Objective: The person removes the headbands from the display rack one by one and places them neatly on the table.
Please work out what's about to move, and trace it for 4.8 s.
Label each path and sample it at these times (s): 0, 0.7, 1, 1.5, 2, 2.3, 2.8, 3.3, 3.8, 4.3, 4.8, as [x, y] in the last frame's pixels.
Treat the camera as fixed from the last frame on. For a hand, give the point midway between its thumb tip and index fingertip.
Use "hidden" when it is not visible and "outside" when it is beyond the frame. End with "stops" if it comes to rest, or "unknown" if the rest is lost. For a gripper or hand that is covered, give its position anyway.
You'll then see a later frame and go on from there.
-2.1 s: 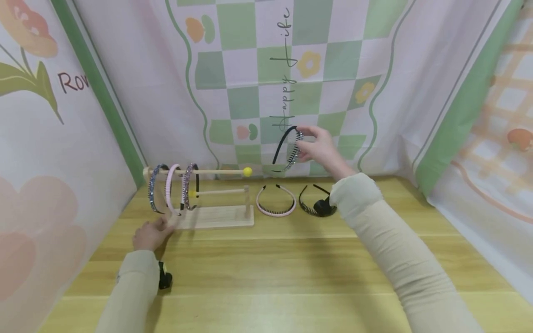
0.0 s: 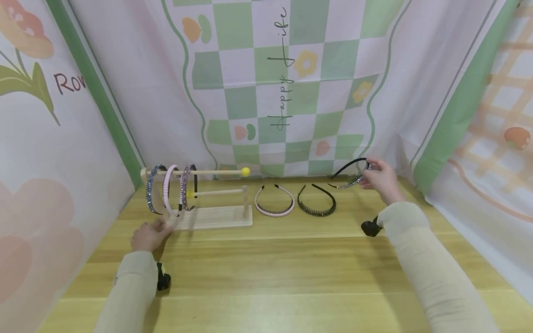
black toothed headband with silver-green rhinestones: [354, 173] [361, 189] [363, 193] [361, 198] [362, 200] stops
right hand: [377, 166] [384, 184] [387, 191] [383, 204] [380, 209] [379, 210] [383, 198] [375, 178] [357, 154] [333, 134] [302, 124]

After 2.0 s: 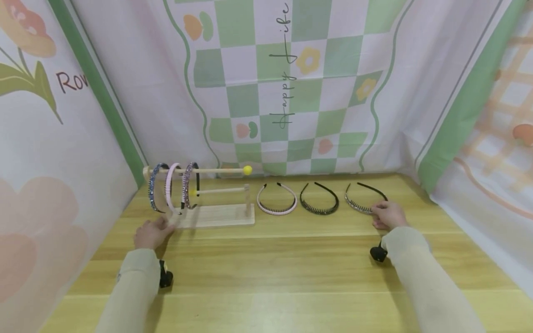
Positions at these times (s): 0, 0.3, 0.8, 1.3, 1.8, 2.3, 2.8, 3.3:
right hand: [383, 208] [383, 209] [386, 197] [379, 176] [360, 152] [336, 132] [305, 122] [281, 119]

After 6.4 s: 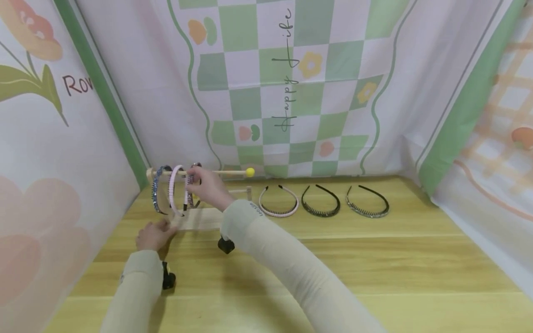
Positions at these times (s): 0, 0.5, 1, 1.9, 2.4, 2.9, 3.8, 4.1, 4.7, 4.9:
black toothed headband with purple rhinestones: [192, 187] [195, 187] [196, 183] [207, 171] [221, 164] [236, 158] [265, 154] [276, 152] [299, 148] [305, 148]
right hand: [197, 180] [201, 180] [203, 176] [218, 162] [235, 156] [252, 150] [283, 146] [296, 143] [320, 140] [327, 140]

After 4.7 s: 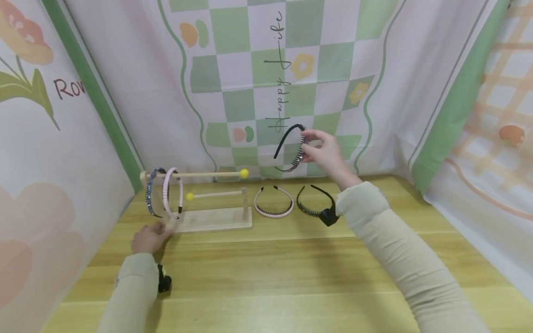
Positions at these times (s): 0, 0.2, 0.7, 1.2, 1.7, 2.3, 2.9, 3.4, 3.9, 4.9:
black toothed headband with purple rhinestones: [292, 148] [298, 148] [319, 154] [338, 167] [355, 182] [370, 204] [383, 229] [388, 240] [393, 245] [392, 247]
right hand: [312, 140] [319, 140] [342, 148] [362, 163] [381, 180] [397, 202] [410, 230] [412, 247] [405, 262] [382, 215]

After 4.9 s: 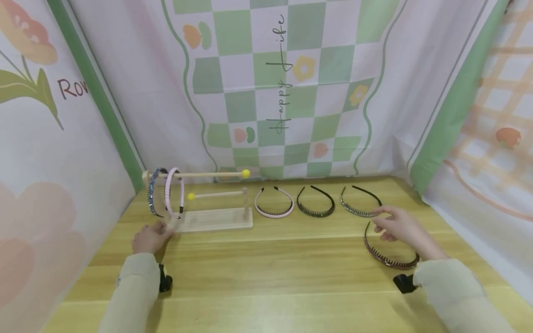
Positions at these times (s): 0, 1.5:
right hand: [382, 216] [283, 148]

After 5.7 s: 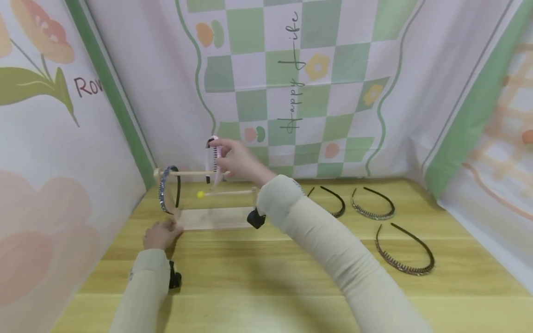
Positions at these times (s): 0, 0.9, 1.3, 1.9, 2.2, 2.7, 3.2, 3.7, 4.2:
pink headband with black teeth: [214, 161] [273, 161] [303, 166] [323, 206] [331, 216] [341, 231] [345, 244] [346, 249] [344, 249]
right hand: [224, 153] [288, 153] [320, 161] [337, 203] [347, 214] [364, 239] [362, 258] [350, 263] [345, 263]

